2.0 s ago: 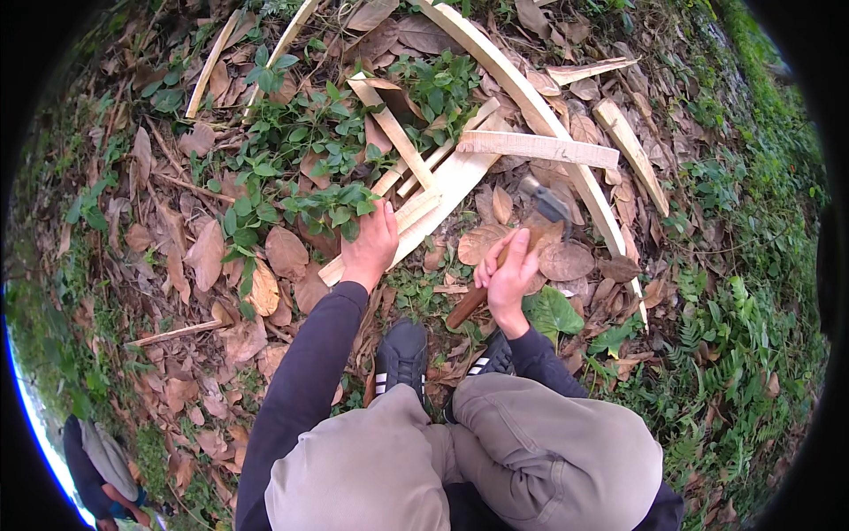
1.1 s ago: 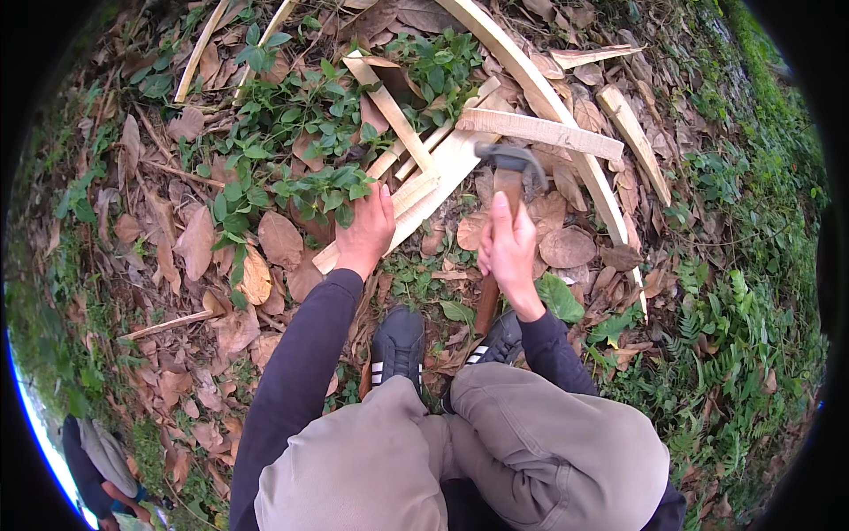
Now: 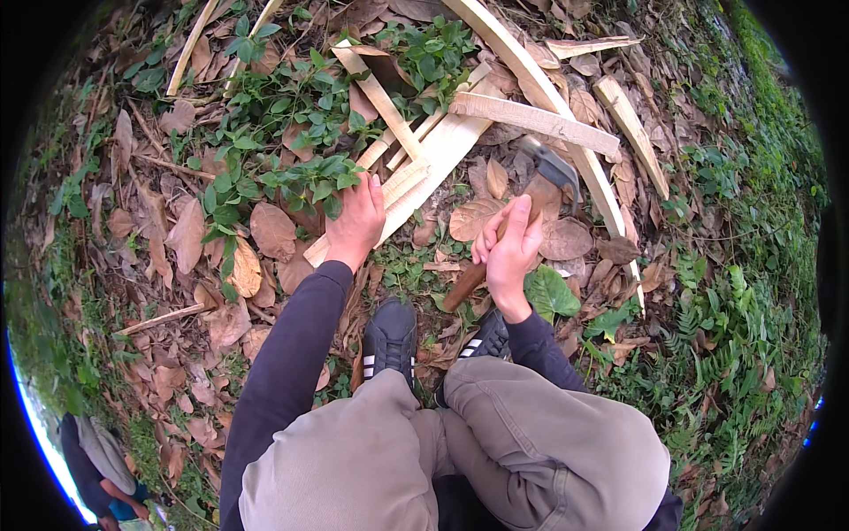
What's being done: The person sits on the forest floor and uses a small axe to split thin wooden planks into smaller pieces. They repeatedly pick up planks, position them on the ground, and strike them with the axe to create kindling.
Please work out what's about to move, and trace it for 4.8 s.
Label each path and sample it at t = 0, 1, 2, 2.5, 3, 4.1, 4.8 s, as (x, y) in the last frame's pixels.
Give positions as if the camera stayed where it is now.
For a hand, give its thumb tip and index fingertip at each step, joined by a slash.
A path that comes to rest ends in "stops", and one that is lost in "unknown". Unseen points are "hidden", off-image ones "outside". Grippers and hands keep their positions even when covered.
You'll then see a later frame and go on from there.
claw hammer with wooden handle: (528, 204) (466, 233) (493, 188) (468, 194) (541, 204) (546, 219) (547, 201)
L-shaped nailed wooden frame: (405, 179) (405, 178) (404, 178) (411, 174) (409, 157) (449, 209) (428, 189)
left hand: (377, 181)/(367, 179) (380, 180)/(366, 176) (381, 180)/(367, 179) (381, 178)/(365, 175) (410, 194)/(385, 177) (442, 230)/(473, 252) (432, 168)/(449, 216)
right hand: (514, 200)/(499, 213) (454, 237)/(469, 220) (475, 201)/(488, 185) (463, 203)/(480, 191) (523, 198)/(529, 193) (522, 207)/(530, 185) (521, 214)/(546, 183)

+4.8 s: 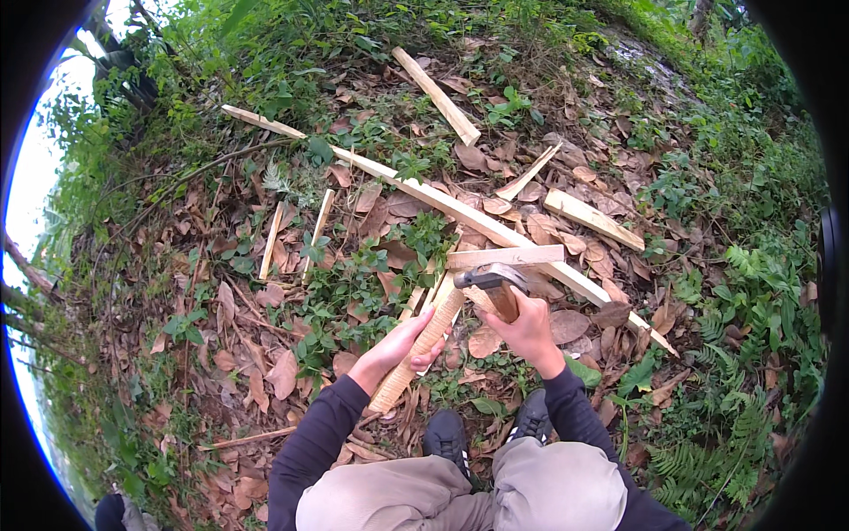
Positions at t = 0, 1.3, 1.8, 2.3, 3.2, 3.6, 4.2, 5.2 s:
claw hammer with wooden handle: (503, 300) (576, 317) (578, 325) (536, 330) (562, 350) (556, 359) (559, 362) (567, 362)
L-shaped nailed wooden frame: (439, 323) (511, 276) (495, 286) (495, 286) (486, 304) (478, 312) (482, 312) (502, 329)
left hand: (429, 304)/(449, 331) (353, 330)/(345, 307) (217, 387)/(242, 376) (127, 509)/outside (438, 338)/(427, 306) (430, 343)/(420, 326) (438, 341)/(428, 318) (447, 343)/(428, 315)
right hand: (489, 314)/(499, 290) (546, 307)/(565, 308) (559, 330)/(569, 327) (524, 345)/(542, 335) (542, 359)/(558, 343) (542, 367)/(554, 346) (542, 371)/(556, 349) (554, 377)/(566, 365)

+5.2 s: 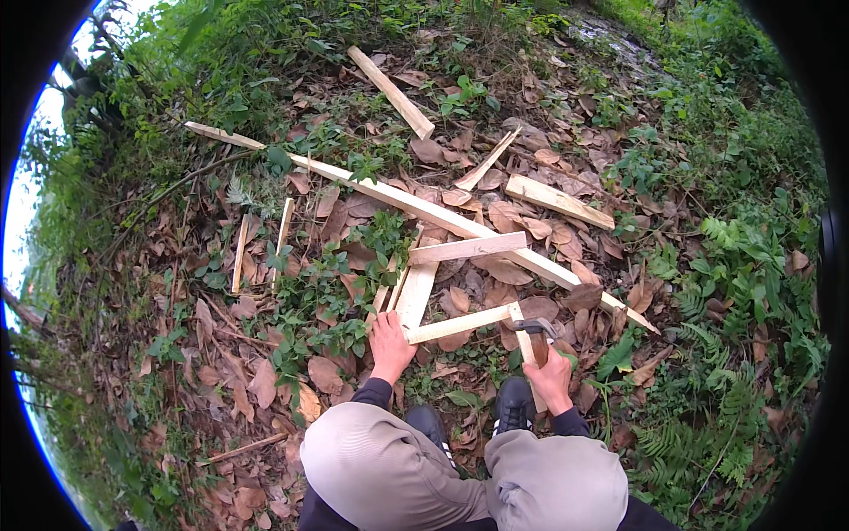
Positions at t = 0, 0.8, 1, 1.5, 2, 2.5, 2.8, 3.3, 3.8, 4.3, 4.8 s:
claw hammer with wooden handle: (539, 349) (550, 361) (533, 347) (502, 327) (549, 300) (594, 333) (590, 321) (506, 318) (503, 313) (467, 321) (453, 303)
L-shaped nailed wooden frame: (471, 321) (477, 327) (463, 313) (450, 304) stops
wide pale wooden board: (415, 293) (459, 324) (452, 305) (445, 322) stops
short thin wooden slat: (379, 297) (379, 297) (379, 297) (379, 297) (379, 297) (379, 297) (379, 297) (379, 297) (370, 314) (428, 364) (423, 362)
left hand: (418, 340)/(395, 314) (417, 373)/(414, 340) (420, 342)/(421, 308) (384, 333)/(382, 324) (494, 336)/(494, 331) (534, 337)/(530, 335) (543, 323)/(542, 319) (366, 307)/(368, 319) (374, 305)/(358, 299) (429, 374)/(411, 376) (426, 344)/(406, 342)
right hand: (527, 366)/(539, 352) (532, 375)/(544, 362) (520, 361)/(532, 350) (503, 340)/(515, 332) (541, 306)/(544, 298) (577, 334)/(579, 328) (575, 320)/(575, 320) (501, 323)/(512, 321) (502, 321)/(511, 313) (459, 330)/(471, 328) (448, 316)/(453, 297)

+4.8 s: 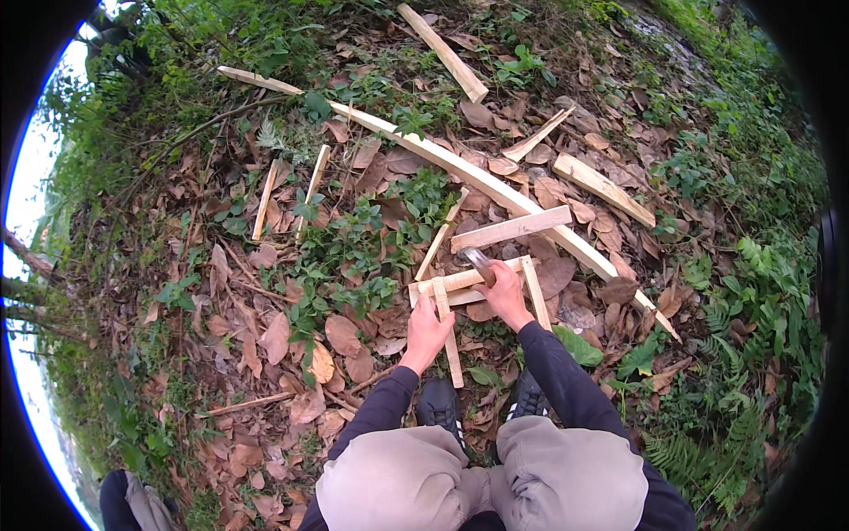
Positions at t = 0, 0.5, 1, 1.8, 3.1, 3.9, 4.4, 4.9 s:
claw hammer with wooden handle: (487, 275) (499, 274) (501, 272) (491, 317) (475, 310) stops
left hand: (453, 315)/(432, 310) (452, 315)/(432, 313) (452, 316)/(432, 314) (422, 311)/(426, 324) (429, 286)/(425, 277) (437, 289)/(433, 284) stops
right hand: (479, 288)/(488, 269) (490, 286)/(500, 266) (493, 283)/(502, 264) (479, 325)/(489, 325) (453, 325)/(469, 324) stops

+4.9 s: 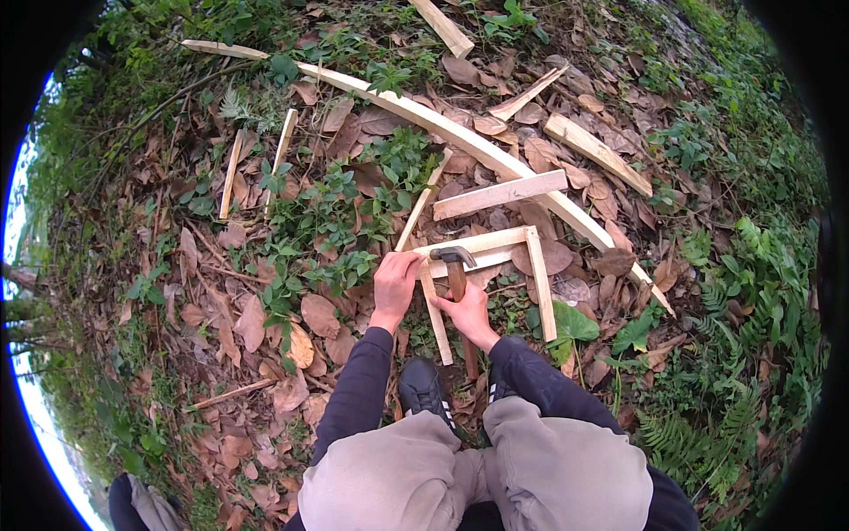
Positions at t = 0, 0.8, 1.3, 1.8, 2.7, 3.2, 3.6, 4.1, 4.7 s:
claw hammer with wooden handle: (456, 281) (477, 274) (489, 292) (464, 281) (457, 276) (458, 280) (465, 275) stops
right hand: (433, 298)/(452, 297) (460, 283)/(470, 289) (472, 299)/(484, 308) (460, 292)/(469, 282) (457, 288)/(466, 276) stops

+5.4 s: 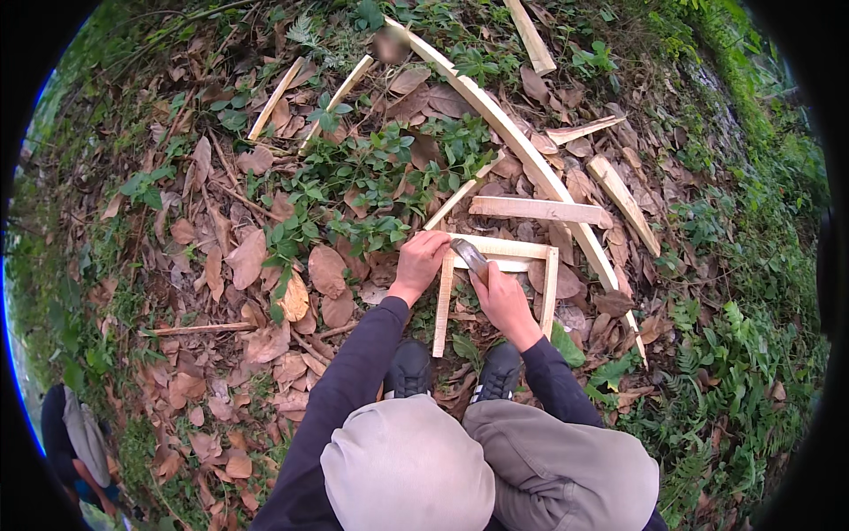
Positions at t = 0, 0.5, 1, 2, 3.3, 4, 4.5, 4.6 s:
claw hammer with wooden handle: (479, 268) (481, 269) (489, 272) (477, 264) (511, 287) stops
left hand: (448, 245)/(446, 240) (447, 246)/(446, 238) (447, 246)/(446, 238) (450, 246)/(446, 241) (454, 279)/(434, 255) (461, 275)/(443, 265) (447, 270)/(443, 274) (443, 270)/(437, 273)
right hand: (476, 283)/(488, 270) (476, 282)/(487, 270) (478, 280)/(490, 272) (476, 275)/(489, 268) (502, 292)/(512, 296) (498, 287)/(510, 294) stops

